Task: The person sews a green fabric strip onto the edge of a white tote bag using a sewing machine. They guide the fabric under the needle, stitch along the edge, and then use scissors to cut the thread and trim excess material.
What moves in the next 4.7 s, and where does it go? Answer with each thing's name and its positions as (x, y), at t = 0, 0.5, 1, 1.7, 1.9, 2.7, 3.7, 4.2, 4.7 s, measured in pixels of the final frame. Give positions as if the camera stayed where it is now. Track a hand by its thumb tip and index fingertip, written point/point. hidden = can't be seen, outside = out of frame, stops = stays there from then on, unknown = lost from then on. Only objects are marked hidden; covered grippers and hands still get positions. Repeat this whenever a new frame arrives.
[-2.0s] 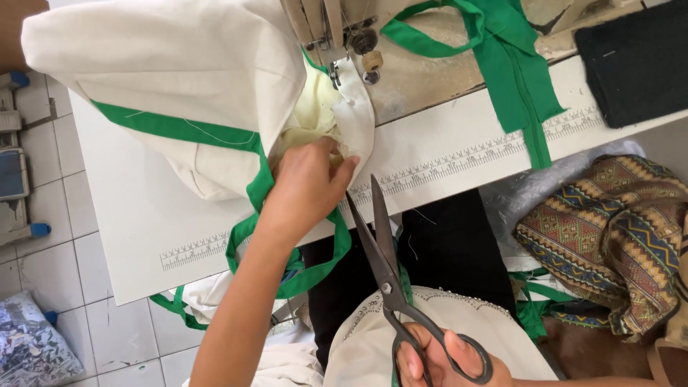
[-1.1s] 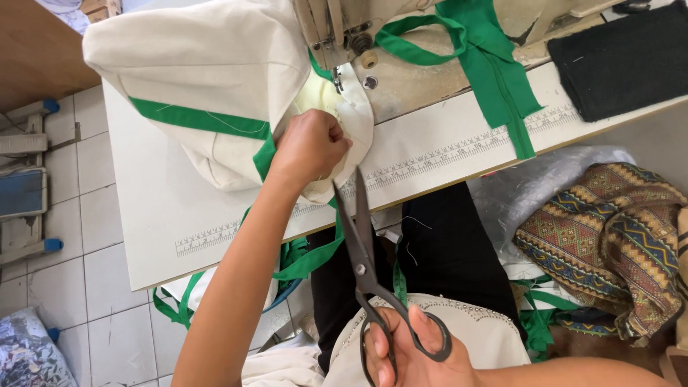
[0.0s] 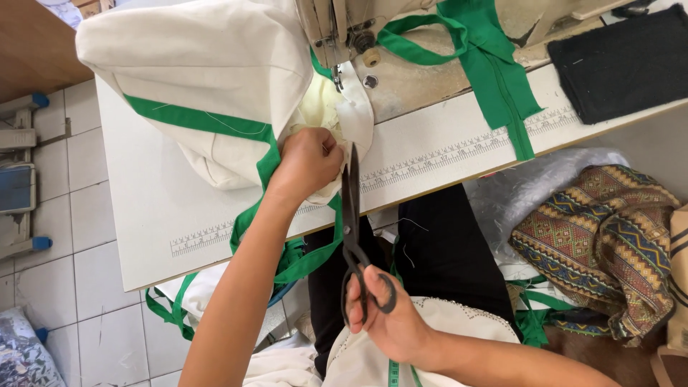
white tote bag with green straps: (220, 95) (222, 90) (221, 83) (221, 80) (221, 79) (216, 84) stops
black tailor's scissors: (349, 232) (356, 198) (358, 189) (352, 165) (351, 167) (351, 160) (342, 137) (334, 135) (327, 133)
left hand: (332, 150)/(325, 163) (340, 149)/(330, 163) (339, 148)/(329, 162) (335, 132)/(329, 152) (335, 129)/(328, 150) (318, 111)/(320, 105) (332, 99)/(332, 114) stops
right hand: (368, 269)/(354, 297) (375, 234)/(361, 259) (374, 242)/(374, 266) (364, 219)/(356, 245) (357, 225)/(357, 247) (378, 214)/(366, 244) (361, 200)/(352, 227) (338, 199)/(335, 222) (344, 193)/(339, 219)

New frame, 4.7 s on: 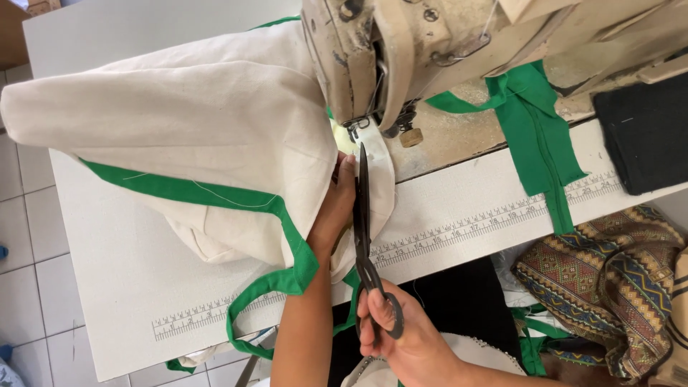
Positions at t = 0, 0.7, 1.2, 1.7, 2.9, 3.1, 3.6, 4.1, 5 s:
white tote bag with green straps: (204, 145) (204, 144) (203, 147) (229, 162) (241, 175) (239, 182) (227, 145) (230, 159) (227, 158)
black tailor's scissors: (362, 245) (369, 235) (379, 246) (633, 124) (637, 98) stops
left hand: (348, 156)/(351, 175) (348, 158)/(349, 177) (339, 151)/(342, 166) (506, 289)/(506, 292) (355, 266)/(366, 283) (387, 244)/(353, 242) (378, 224)/(360, 202) (355, 217)/(344, 202) (357, 210)/(361, 215)
right hand: (371, 290)/(362, 314) (376, 289)/(381, 306) (394, 307)/(406, 310) (666, 166)/(664, 145) (375, 162)/(352, 169) (378, 164)/(359, 172) (380, 188)/(362, 184) (379, 183)/(365, 186) (368, 188)/(378, 183)

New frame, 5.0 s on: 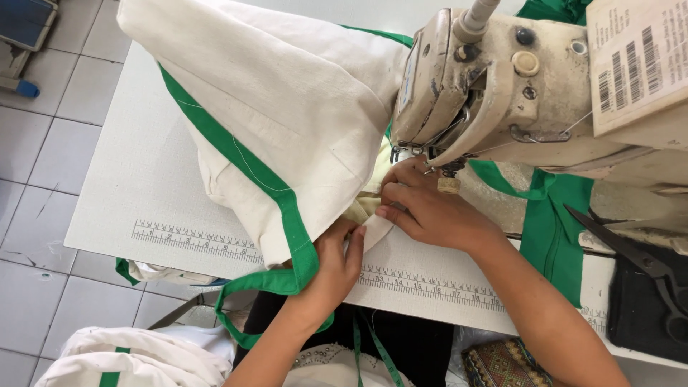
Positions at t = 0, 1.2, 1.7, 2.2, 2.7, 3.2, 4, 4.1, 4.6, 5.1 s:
white tote bag with green straps: (274, 120) (276, 114) (276, 114) (285, 137) (280, 118) (274, 104) (276, 97) (273, 93) (272, 79) (273, 83)
left hand: (359, 224)/(360, 231) (368, 217)/(353, 229) (364, 232)/(363, 229) (366, 268)/(366, 269) (393, 279)/(391, 216) (387, 270)/(377, 223) (390, 266)/(402, 198) (388, 259)/(401, 193) (387, 217)/(395, 184) (381, 242)/(386, 201)
right hand: (377, 211)/(387, 212) (377, 215)/(381, 215) (373, 219)/(376, 207) (380, 231)/(381, 237) (392, 250)/(389, 242) (390, 242)/(386, 235) (398, 240)/(389, 232) (397, 240)/(387, 228) (396, 237)/(387, 212) (404, 220)/(390, 207)

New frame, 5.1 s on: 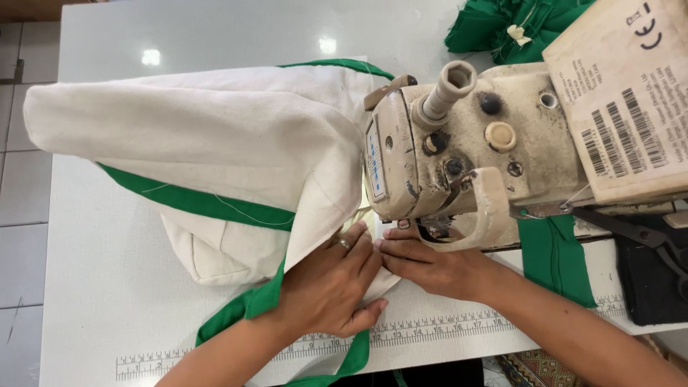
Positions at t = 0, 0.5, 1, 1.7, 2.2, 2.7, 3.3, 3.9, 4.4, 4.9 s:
white tote bag with green straps: (220, 170) (215, 162) (224, 150) (224, 135) (233, 173) (222, 171) (206, 171) (201, 228) (207, 285) (202, 278)
left hand: (385, 302)/(376, 252) (381, 281)/(376, 234) (362, 213)/(364, 207) (356, 169)/(347, 148) (395, 311)/(353, 294) (410, 277)/(382, 229) (296, 281)/(291, 257) (340, 318)/(325, 305) (363, 323)/(331, 299) (343, 306)/(333, 308)
right hand: (400, 263)/(381, 256) (403, 253)/(379, 240) (391, 241)/(367, 230) (393, 243)/(378, 239) (398, 237)/(378, 230) (405, 226)/(374, 228) (402, 228)/(381, 221) (403, 248)/(375, 232) (389, 265)/(364, 258) (435, 302)/(408, 273)

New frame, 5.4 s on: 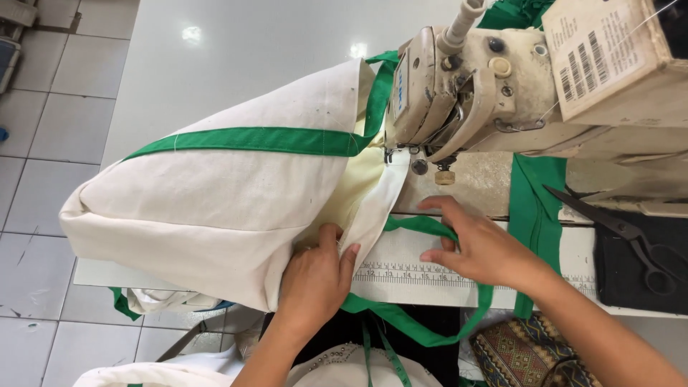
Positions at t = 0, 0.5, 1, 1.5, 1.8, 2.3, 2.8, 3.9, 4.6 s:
white tote bag with green straps: (237, 193) (239, 199) (243, 204) stops
left hand: (353, 248)/(338, 243) (355, 251)/(337, 242) (359, 273)/(362, 253) (371, 265)/(350, 237) (368, 253)/(360, 241) (378, 252)/(358, 239) (370, 258)/(365, 266) (366, 233)/(357, 226) (365, 252)/(361, 257)
right hand: (429, 243)/(419, 214) (435, 225)/(444, 239) (390, 209)/(367, 209) (390, 200)/(387, 204) (386, 206)/(382, 210) (385, 218)/(381, 221) (382, 218)/(388, 218) (379, 242)/(380, 215) (382, 259)/(370, 208)

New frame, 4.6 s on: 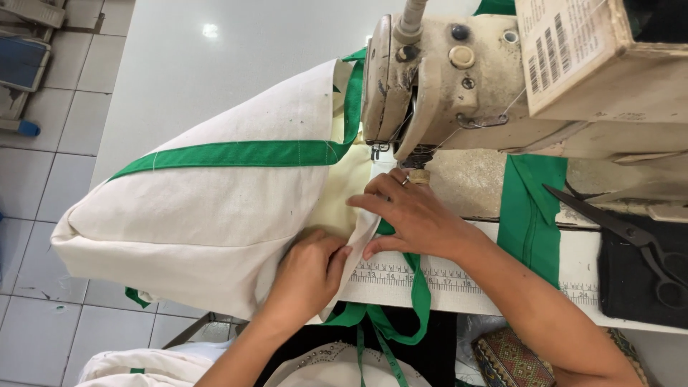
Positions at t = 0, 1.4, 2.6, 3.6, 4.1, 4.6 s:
white tote bag with green straps: (220, 204) (248, 207) (243, 201) (233, 200) (239, 194) (240, 195)
left hand: (345, 251)/(343, 256) (374, 235)/(382, 222) (374, 238)/(382, 198) (344, 221)/(356, 192) (360, 230)/(378, 201) (360, 235)/(383, 208)
right hand: (364, 259)/(354, 205) (408, 224)/(384, 218) (385, 185)/(401, 150) (387, 239)/(377, 201) (361, 271)/(356, 259) (381, 263)/(380, 255)

